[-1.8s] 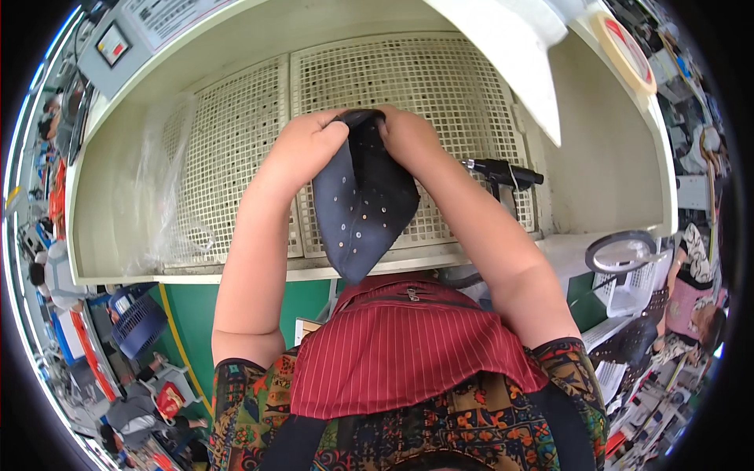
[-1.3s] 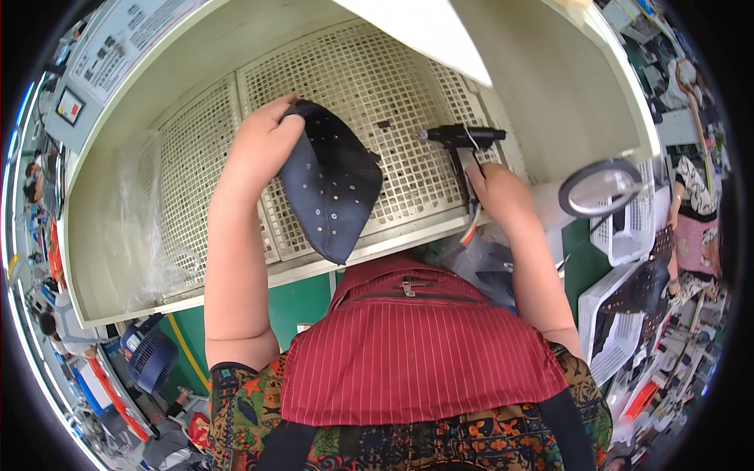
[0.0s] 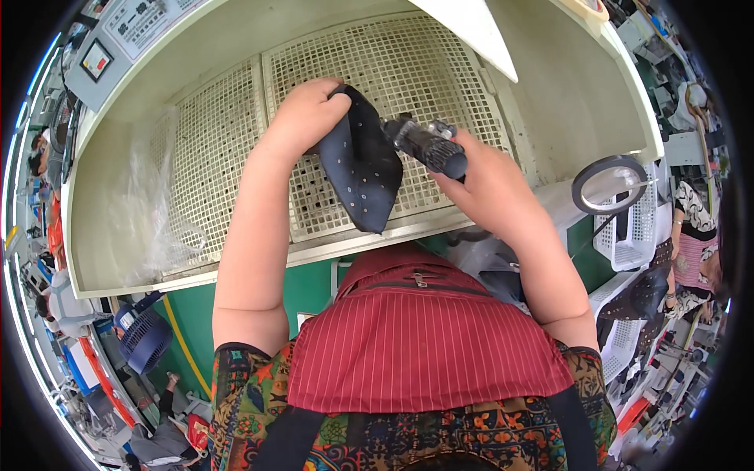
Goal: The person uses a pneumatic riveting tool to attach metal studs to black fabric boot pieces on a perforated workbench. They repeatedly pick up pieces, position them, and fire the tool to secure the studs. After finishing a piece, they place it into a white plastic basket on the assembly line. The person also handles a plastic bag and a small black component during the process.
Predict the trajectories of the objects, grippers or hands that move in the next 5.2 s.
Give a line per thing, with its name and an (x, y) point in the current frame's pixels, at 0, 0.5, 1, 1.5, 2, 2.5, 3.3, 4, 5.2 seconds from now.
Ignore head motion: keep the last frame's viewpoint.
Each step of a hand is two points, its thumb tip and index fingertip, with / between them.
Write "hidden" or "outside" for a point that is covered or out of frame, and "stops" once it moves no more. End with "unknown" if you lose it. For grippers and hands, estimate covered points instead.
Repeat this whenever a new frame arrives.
studded boot upper with dark lining: (359, 162) (364, 169) (357, 175) (357, 176) (348, 183) (299, 198) (619, 357) (606, 345) (604, 386)
black pneumatic gun: (426, 146) (426, 142) (449, 156) (463, 201) (453, 187) (498, 150) hidden hidden hidden
white plastic basket: (628, 230) (628, 230) (628, 230) (628, 230) (628, 230) (628, 230) (628, 230) (628, 230) (628, 254)
left hand: (341, 100)/(344, 84) (343, 112)/(343, 102) (350, 169)/(343, 169) (344, 173)/(339, 170) (317, 172)/(313, 158) (262, 199)/(254, 175) (627, 395)/(663, 375) (536, 282)/(558, 263) (507, 265)/(514, 254)
right hand: (441, 176)/(448, 141) (438, 174)/(444, 144) (459, 192)/(463, 161) (470, 233)/(468, 202) (469, 227)/(470, 197) (487, 200)/(493, 166) (631, 367)/(641, 360) (619, 375)/(613, 375) (582, 300)/(587, 306)

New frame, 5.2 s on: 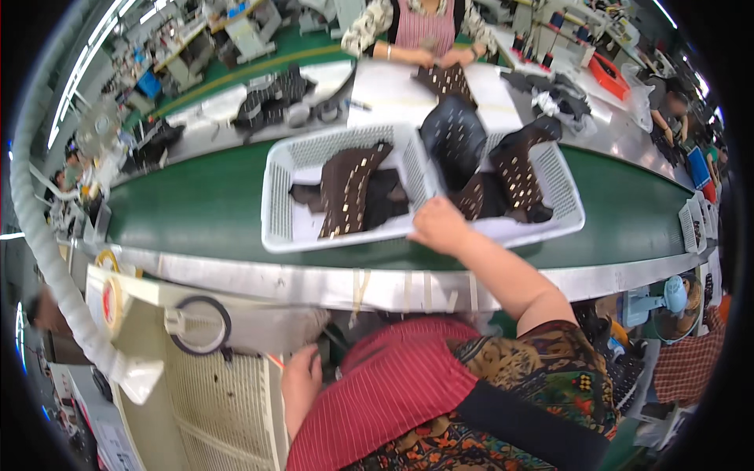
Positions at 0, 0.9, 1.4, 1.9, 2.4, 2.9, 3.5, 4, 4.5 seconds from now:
black pneumatic gun: hidden (226, 351) (226, 351) (226, 351) (226, 351) (226, 351) (233, 337) (198, 400) (197, 421)
studded boot upper with dark lining: (350, 188) (385, 190) (379, 206) (328, 262) (290, 379) outside (236, 448) stops
white plastic basket: (348, 188) (364, 208) stops
left hand: (318, 360)/(313, 349) (320, 381)/(314, 371) (322, 366)/(318, 354) (336, 299)/(317, 267) (305, 412)/(304, 392) outside (212, 456)/(208, 453) (210, 452)/(208, 445) (211, 452)/(207, 444)
right hand: (412, 239)/(424, 227) (382, 141)/(394, 137) (383, 188)/(393, 174) (373, 345)/(355, 312) (370, 431)/(328, 405) (279, 411)/(270, 405) (249, 348)/(247, 330) (216, 416)/(212, 403) (215, 434)/(201, 421)

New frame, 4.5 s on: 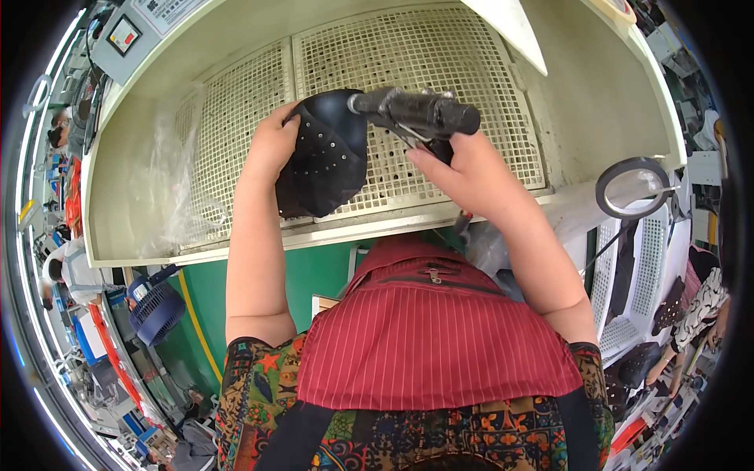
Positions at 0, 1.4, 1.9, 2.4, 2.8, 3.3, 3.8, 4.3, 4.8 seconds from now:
black pneumatic gun: (415, 115) (491, 130) (533, 181) stops
studded boot upper with dark lining: (323, 153) (327, 142) (582, 264) (684, 261) (636, 210) stops
left hand: (297, 118)/(303, 106) (266, 126)/(261, 112) (472, 201)/(463, 129) (700, 223)/(701, 214) (628, 178)/(603, 153) (553, 248)/(543, 245) (424, 143)/(417, 120) (430, 126)/(423, 117) (465, 144)/(462, 123)
right hand: (413, 159)/(415, 122) (477, 164)/(479, 157) (525, 227)/(523, 203) (575, 329)/(577, 316) (570, 346)/(572, 336) (571, 316)/(564, 315) (560, 329)/(556, 325) (551, 363)/(548, 361) (553, 383)/(555, 381)

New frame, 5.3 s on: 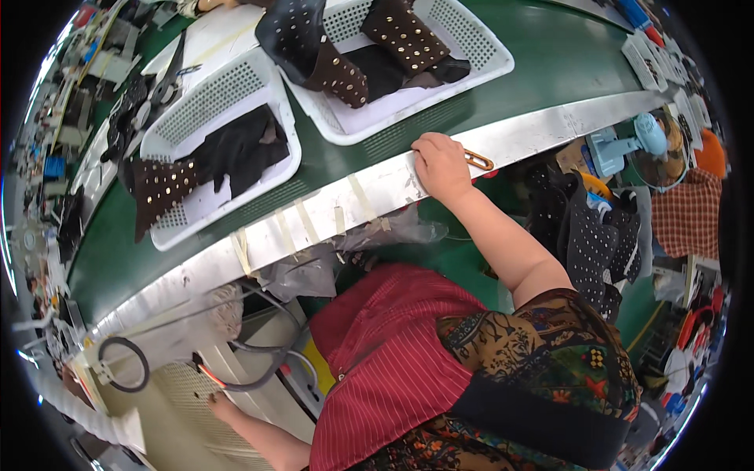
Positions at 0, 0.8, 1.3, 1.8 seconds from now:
orange-handled thread snips: (474, 159) (448, 142) stops
right hand: (421, 155)/(419, 147) (444, 146)/(449, 131) stops

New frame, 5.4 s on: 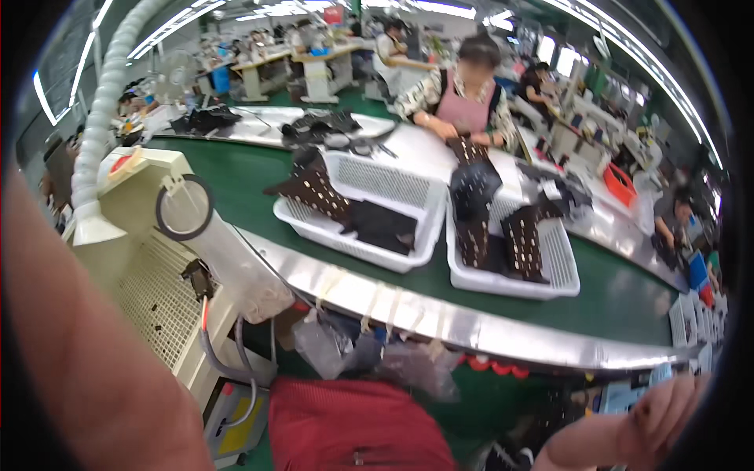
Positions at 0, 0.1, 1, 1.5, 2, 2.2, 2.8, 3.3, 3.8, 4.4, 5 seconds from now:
white plastic basket: (511, 247) (511, 247) (513, 251) (531, 258) stops
orange-handled thread snips: hidden hidden (527, 286) (531, 326) (501, 329) stops

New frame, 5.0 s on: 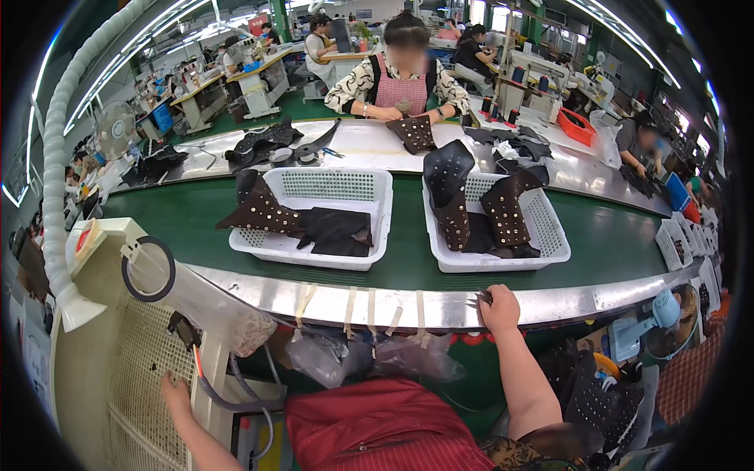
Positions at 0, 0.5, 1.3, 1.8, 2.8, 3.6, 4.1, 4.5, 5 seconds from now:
left hand: (180, 380)/(167, 371) (164, 377)/(163, 375) (154, 366)/(149, 360) (156, 368)/(150, 366) (160, 384)/(153, 378) (163, 383)/(158, 378) (161, 382)/(156, 378) (163, 382)/(159, 380) (159, 377)/(156, 376)

